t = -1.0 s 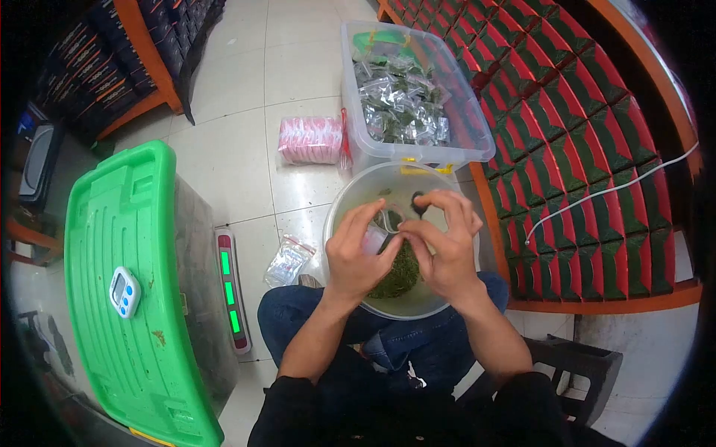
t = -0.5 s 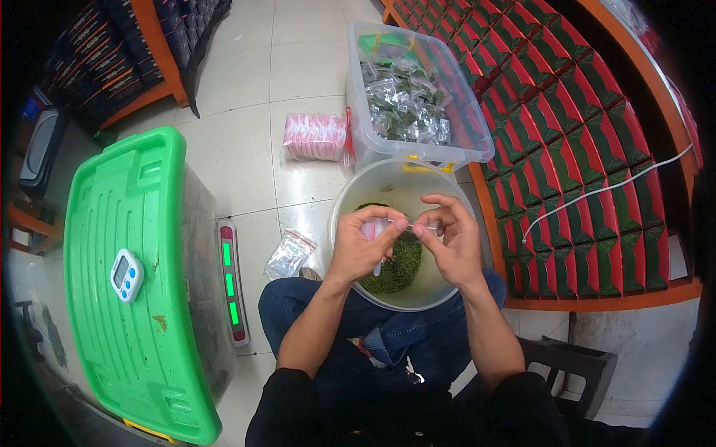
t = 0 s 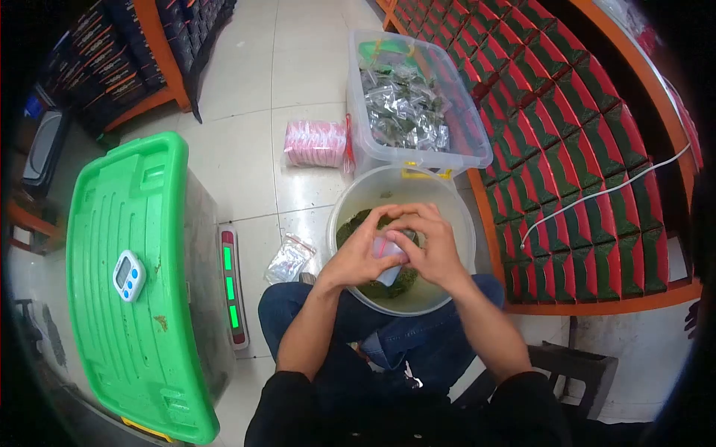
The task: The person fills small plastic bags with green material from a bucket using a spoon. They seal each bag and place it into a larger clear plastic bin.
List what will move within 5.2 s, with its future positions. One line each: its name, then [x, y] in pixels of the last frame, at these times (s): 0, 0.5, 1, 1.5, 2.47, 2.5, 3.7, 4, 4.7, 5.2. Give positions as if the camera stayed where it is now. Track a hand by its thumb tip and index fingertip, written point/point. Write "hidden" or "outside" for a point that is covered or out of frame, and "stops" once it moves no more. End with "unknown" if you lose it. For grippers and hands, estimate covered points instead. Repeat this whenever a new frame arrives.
dark metal spoon: hidden hidden [362, 219] [367, 224] [371, 229] [370, 229] [415, 195] hidden hidden hidden
small clear zip bag: hidden [411, 235] [414, 229] [395, 235] [351, 200] [348, 197] [396, 208] [396, 211] [410, 229] [407, 237]
bunch of empty pinkish zip bags: [387, 256] [383, 244] [389, 247] [371, 240] [323, 216] [323, 215] [376, 233] [374, 232] [369, 229] [377, 235]
left hand: [408, 256]/[400, 203] [404, 243]/[403, 238] [403, 238]/[395, 242] [387, 242]/[391, 207] [364, 217]/[345, 177] [364, 215]/[344, 174] [402, 227]/[382, 191] [402, 223]/[385, 194] [394, 215]/[394, 216] [403, 227]/[401, 227]
right hand: [394, 235]/[391, 224] [426, 218]/[435, 218] [424, 232]/[430, 238] [400, 236]/[412, 241] [376, 236]/[376, 233] [375, 238]/[374, 234] [439, 240]/[437, 226] [412, 225]/[409, 212] [423, 225]/[430, 203] [412, 229]/[419, 205]

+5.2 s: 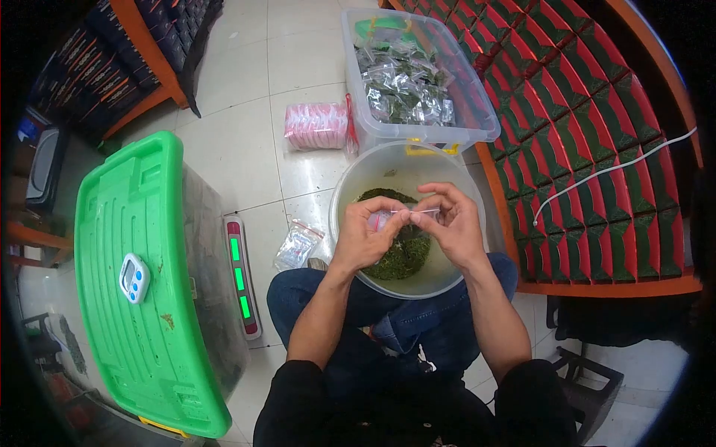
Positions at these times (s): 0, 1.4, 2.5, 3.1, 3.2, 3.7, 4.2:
dark metal spoon: hidden [374, 199] [374, 199] [374, 199] [380, 201] [373, 222] [363, 251]
small clear zip bag: hidden hidden [419, 214] [328, 198] [319, 198] [325, 192] [352, 194]
bunch of empty pinkish zip bags: [379, 221] [395, 234] [405, 229] [311, 209] [299, 207] [302, 207] [322, 206]
left hand: [406, 212]/[405, 212] [412, 244]/[407, 239] [410, 230]/[397, 226] [351, 205]/[330, 173] [344, 203]/[317, 169] [341, 206]/[315, 164] [370, 209]/[340, 172]
right hand: [416, 214]/[422, 188] [421, 216]/[429, 211] [427, 213]/[434, 218] [379, 181]/[389, 188] [391, 213]/[397, 210] [375, 229]/[373, 225] [386, 254]/[393, 264]

